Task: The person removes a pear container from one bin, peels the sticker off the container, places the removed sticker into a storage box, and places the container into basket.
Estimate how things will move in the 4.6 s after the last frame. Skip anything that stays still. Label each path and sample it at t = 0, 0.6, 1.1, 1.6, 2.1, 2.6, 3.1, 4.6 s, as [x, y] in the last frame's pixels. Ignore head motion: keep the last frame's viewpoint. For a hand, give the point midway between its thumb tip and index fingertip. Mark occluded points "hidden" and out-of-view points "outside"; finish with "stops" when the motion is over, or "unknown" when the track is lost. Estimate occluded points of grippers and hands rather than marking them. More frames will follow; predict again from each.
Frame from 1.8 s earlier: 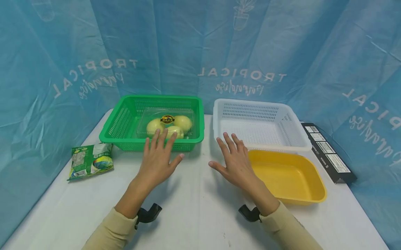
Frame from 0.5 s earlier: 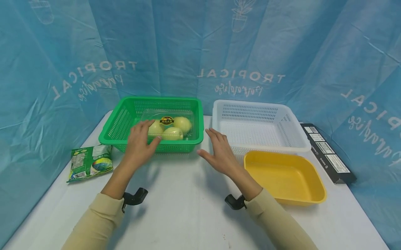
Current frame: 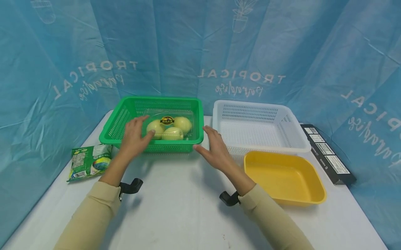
left hand: [147, 123] [144, 119] [145, 118] [145, 117] [145, 119] [145, 120] [145, 120] [145, 114]

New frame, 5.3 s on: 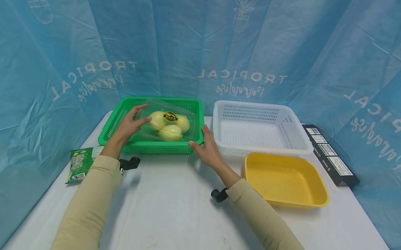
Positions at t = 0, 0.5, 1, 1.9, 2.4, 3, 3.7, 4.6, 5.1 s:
clear plastic container of pears: [167, 122] [168, 122] [168, 121] [167, 121] [162, 116] [152, 109] [146, 117] [145, 157] [151, 178]
black and gold sticker: [170, 117] [172, 116] [173, 116] [171, 116] [166, 109] [154, 100] [146, 107] [146, 147] [151, 167]
left hand: [145, 111] [147, 110] [148, 110] [147, 109] [139, 102] [121, 94] [104, 105] [100, 150] [107, 168]

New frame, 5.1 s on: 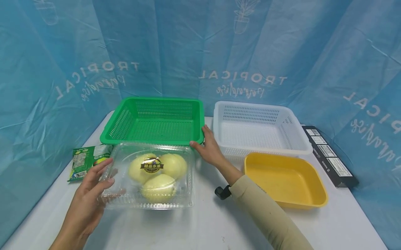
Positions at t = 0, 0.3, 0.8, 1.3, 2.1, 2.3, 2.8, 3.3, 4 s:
clear plastic container of pears: [152, 176] [156, 181] [159, 182] [164, 183] [172, 185] [175, 186] [181, 186] [184, 187] [185, 187]
black and gold sticker: [152, 165] [156, 172] [161, 173] [165, 174] [172, 176] [174, 176] [181, 177] [183, 178] [184, 178]
left hand: [109, 166] [117, 170] [123, 172] [129, 174] [139, 178] [143, 178] [149, 178] [153, 178] [154, 179]

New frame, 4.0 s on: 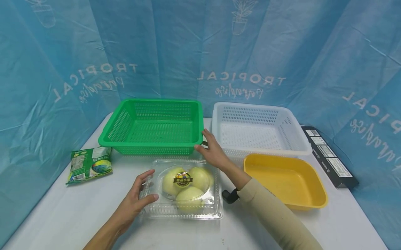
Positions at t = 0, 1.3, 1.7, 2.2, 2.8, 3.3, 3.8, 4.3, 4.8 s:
right hand: [195, 137] [187, 161] [181, 169] [177, 175] [177, 178] [176, 178] [177, 180] stops

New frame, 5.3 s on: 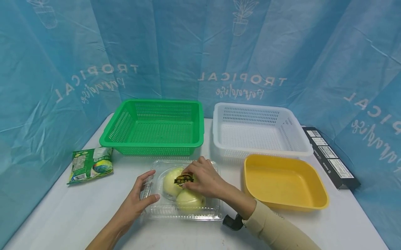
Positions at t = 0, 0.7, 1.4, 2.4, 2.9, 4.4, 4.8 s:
black and gold sticker: [184, 179] [183, 180] [198, 169] [243, 160] [263, 162] [275, 179] [274, 182]
right hand: [179, 181] [181, 180] [195, 171] [239, 161] [259, 164] [272, 179] [271, 183]

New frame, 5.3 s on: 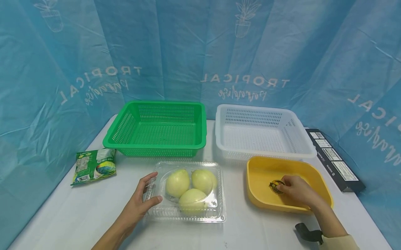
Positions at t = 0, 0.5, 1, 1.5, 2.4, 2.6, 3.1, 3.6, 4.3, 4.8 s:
right hand: [274, 188] [272, 187] [271, 184] [272, 178] [290, 162] [294, 156] [300, 146] [300, 142] [297, 143] [296, 143]

